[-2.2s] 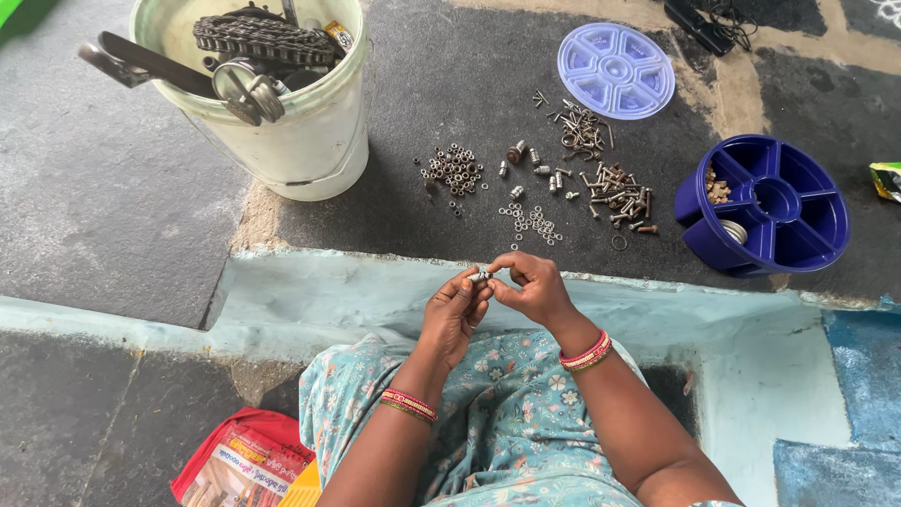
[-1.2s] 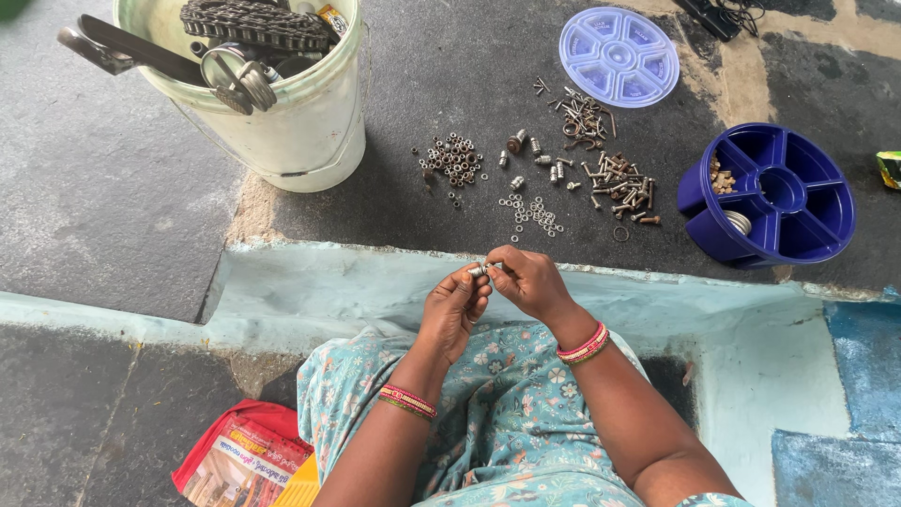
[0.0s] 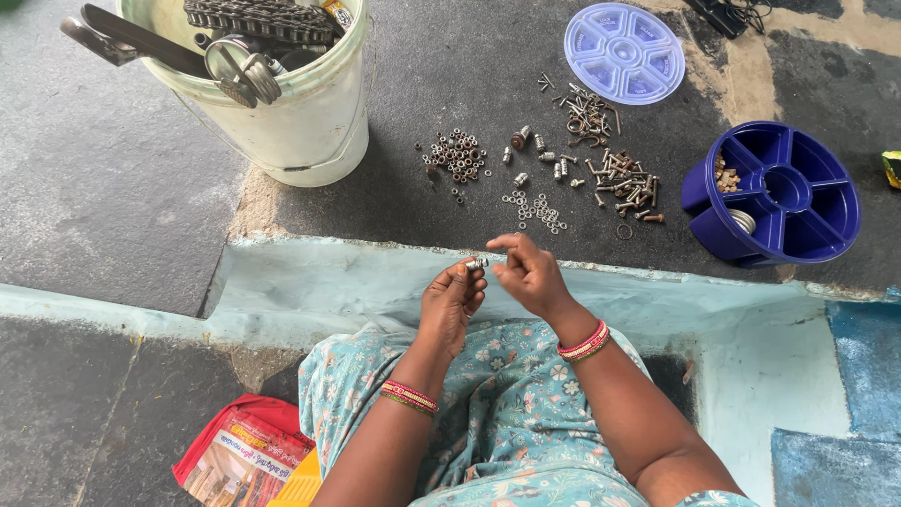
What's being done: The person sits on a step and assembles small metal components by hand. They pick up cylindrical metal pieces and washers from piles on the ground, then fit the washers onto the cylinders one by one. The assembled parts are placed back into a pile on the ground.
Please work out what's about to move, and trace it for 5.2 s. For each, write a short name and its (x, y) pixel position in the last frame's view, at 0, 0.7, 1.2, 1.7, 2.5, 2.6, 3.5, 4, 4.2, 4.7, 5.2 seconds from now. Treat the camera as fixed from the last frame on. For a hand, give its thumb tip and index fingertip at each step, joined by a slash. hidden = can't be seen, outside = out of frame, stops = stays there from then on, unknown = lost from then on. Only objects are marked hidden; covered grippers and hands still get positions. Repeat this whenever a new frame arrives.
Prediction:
silver bolt stacked with washers and nut: (476, 263) (477, 264) (479, 267) (473, 266) (523, 190) stops
small metal bolt: hidden hidden hidden hidden hidden hidden (458, 270) (488, 267) (480, 264) (480, 264) (480, 272)
left hand: (462, 266)/(474, 262) (464, 267)/(475, 262) (468, 270)/(478, 266) (464, 266)/(473, 267) (457, 270)/(457, 263) (456, 270)/(457, 264) (451, 269)/(454, 256) (482, 298)/(473, 279) (476, 294)/(471, 280) (475, 282)/(475, 279) (476, 272)/(473, 271)
right hand: (494, 265)/(495, 249) (495, 269)/(490, 255) (493, 266)/(492, 266) (482, 261)/(488, 269) (618, 201)/(617, 190) (612, 200)/(613, 185) (460, 276)/(457, 273) (508, 261)/(487, 257) (505, 261)/(479, 257) (493, 280)/(478, 244) (486, 280)/(472, 246)

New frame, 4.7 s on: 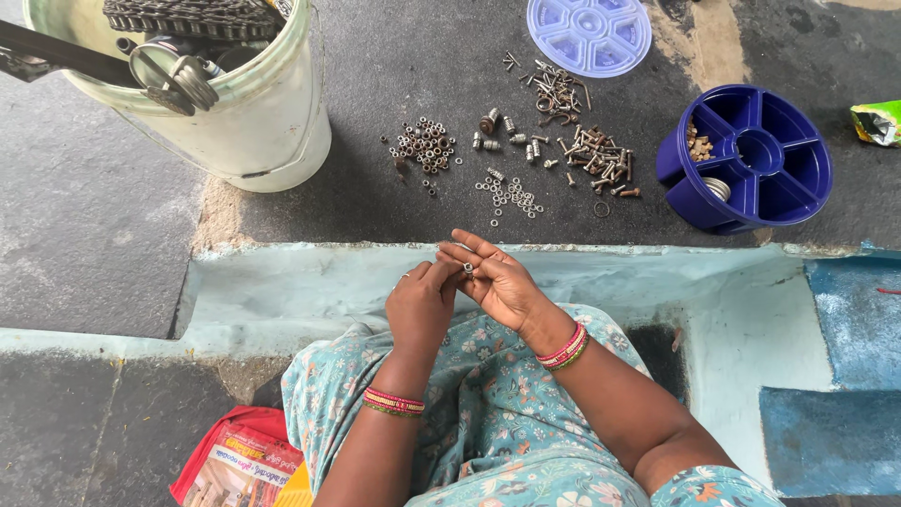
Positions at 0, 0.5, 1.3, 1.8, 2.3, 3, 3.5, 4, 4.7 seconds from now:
small metal bolt: (459, 253) (459, 262) (463, 252) (463, 249) (461, 256) (457, 265) (452, 279) (453, 273) (448, 273)
right hand: (473, 269)/(455, 233) (466, 270)/(449, 236) (461, 273)/(455, 224) (465, 277)/(454, 228) (466, 280)/(448, 237) (459, 275)/(452, 257) (460, 284)/(451, 270) (463, 275)/(456, 262) (469, 277)/(465, 266)

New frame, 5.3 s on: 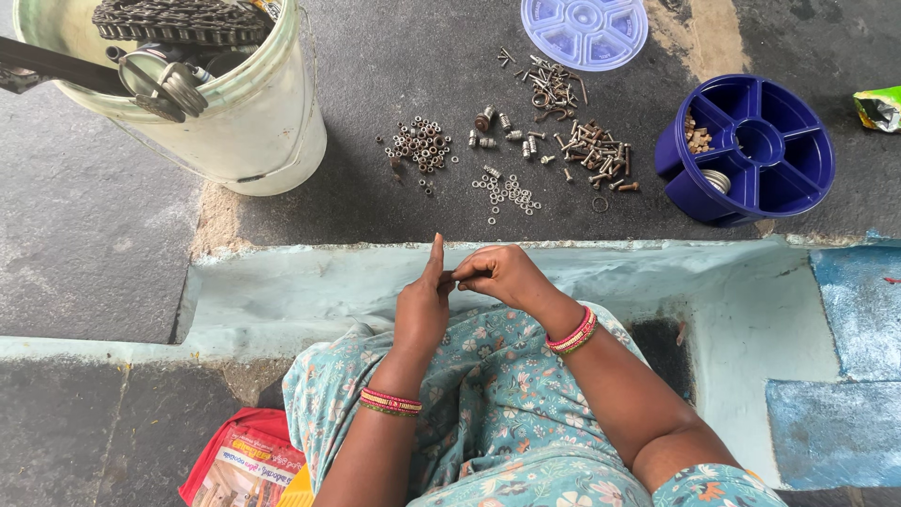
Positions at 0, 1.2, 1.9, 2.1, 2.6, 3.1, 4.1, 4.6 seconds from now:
small metal bolt: (455, 282) (447, 270) (453, 274) (459, 279) (461, 279) (462, 281) (456, 278) (434, 239)
left hand: (446, 286)/(437, 233) (453, 272)/(450, 260) (458, 278)/(457, 265) (465, 284)/(465, 272) (465, 284)/(466, 273) (467, 285)/(468, 274) (461, 283)/(461, 271) (439, 244)/(438, 233)
right hand: (464, 289)/(456, 277) (458, 256)/(454, 226) (462, 239)/(478, 194) (467, 238)/(485, 192) (482, 216)/(491, 197) (478, 221)/(485, 198) (511, 215)/(522, 214) (516, 221)/(525, 214)

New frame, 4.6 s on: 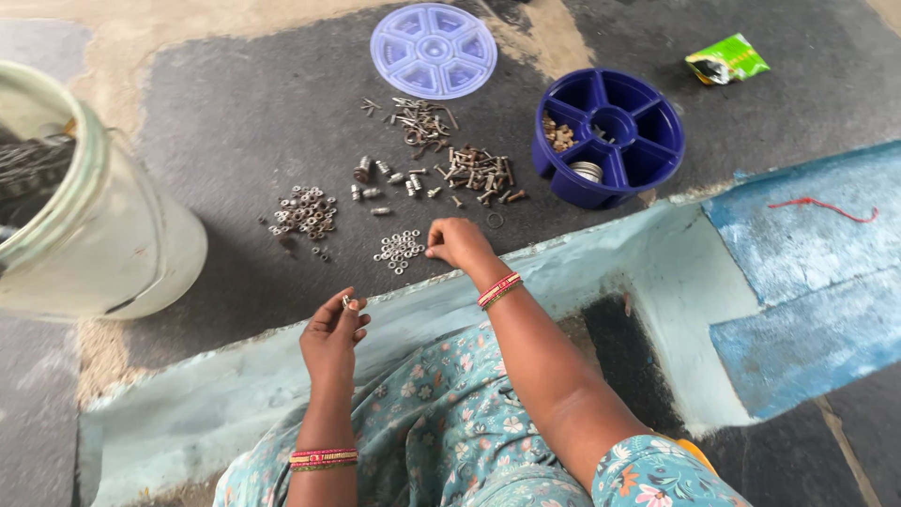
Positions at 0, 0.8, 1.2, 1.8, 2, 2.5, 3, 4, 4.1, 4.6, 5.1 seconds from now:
small metal bolt: (348, 301) (373, 309) (376, 309) (375, 311) (374, 311) (377, 311) (378, 313) (354, 302) stops
small silver washers: hidden hidden hidden (413, 240) (411, 242) (429, 221) (433, 227) (370, 295) (370, 296) (366, 297) (365, 302)
left hand: (353, 306)/(350, 294) (379, 313)/(376, 301) (381, 314)/(378, 301) (380, 314)/(379, 302) (381, 314)/(378, 301) (382, 314)/(380, 302) (383, 317)/(380, 304) (350, 313)/(339, 295) (349, 313)/(338, 293) (349, 313)/(339, 297) (353, 314)/(346, 294)
right hand: (428, 255)/(434, 245) (407, 247)/(403, 238) (419, 260)/(398, 236) (414, 246)/(412, 232) (415, 247)/(416, 234) (429, 221)/(433, 217) (440, 205)/(436, 208) (376, 286)/(345, 274) (374, 287)/(344, 272) (370, 287)/(341, 270) (362, 296)/(341, 265)

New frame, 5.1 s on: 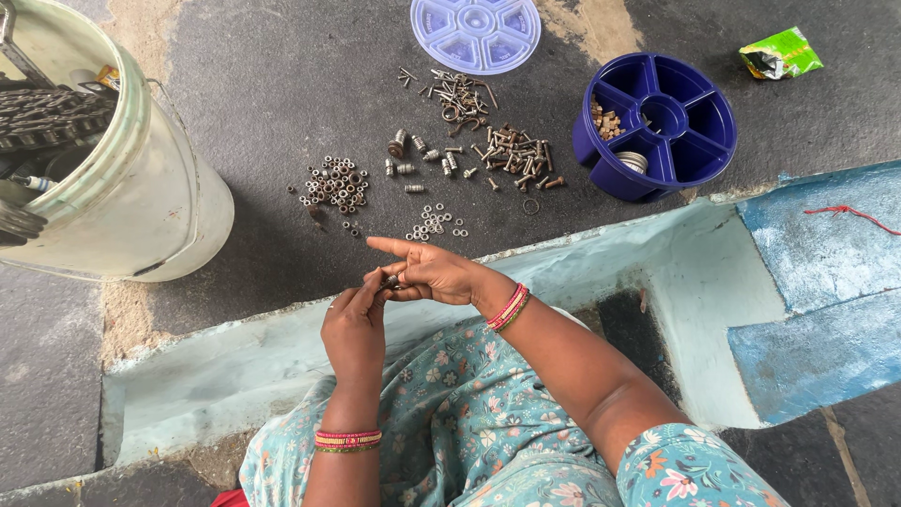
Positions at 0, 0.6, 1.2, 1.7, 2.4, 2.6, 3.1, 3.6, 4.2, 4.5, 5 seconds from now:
small metal nut: hidden hidden hidden hidden hidden hidden hidden hidden hidden (361, 189) (388, 242)
right hand: (394, 275)/(372, 241) (402, 271)/(373, 242) (404, 267)/(380, 234) (400, 258)/(392, 231) (388, 279)/(386, 273) (389, 282)/(388, 272) (385, 278)/(385, 261) (384, 275)/(390, 263) (384, 218)/(375, 186) (374, 201)/(360, 193) (388, 243)/(389, 237)

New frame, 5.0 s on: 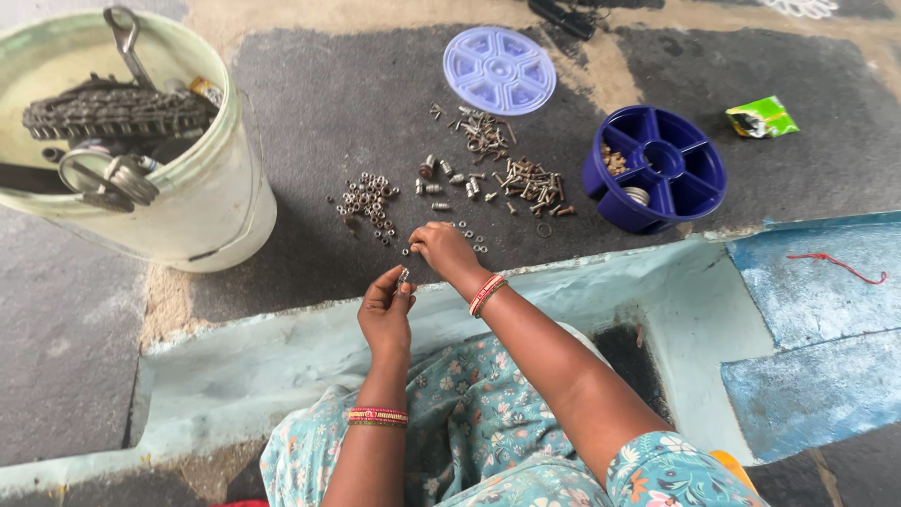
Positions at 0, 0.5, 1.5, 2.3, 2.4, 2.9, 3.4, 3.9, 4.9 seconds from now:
small metal bolt: (404, 276) (433, 282) (429, 288) (427, 286) (424, 282) (422, 282) (420, 282) (424, 283) (454, 182)
small metal nut: (412, 246) (440, 275) (432, 284) (430, 281) (428, 278) hidden hidden hidden hidden
left hand: (406, 285)/(401, 269) (432, 292)/(425, 278) (422, 293)/(423, 284) (421, 289)/(420, 281) (417, 288)/(417, 280) (414, 285)/(416, 279) (411, 284)/(414, 278) (421, 286)/(418, 277) (398, 278)/(393, 266)
right hand: (412, 247)/(413, 241) (442, 281)/(435, 271) (434, 280)/(448, 278) (427, 269)/(442, 279) (434, 271)/(438, 276) (432, 273)/(437, 277) (426, 273)/(433, 279) (430, 272)/(434, 289) (451, 185)/(459, 178)

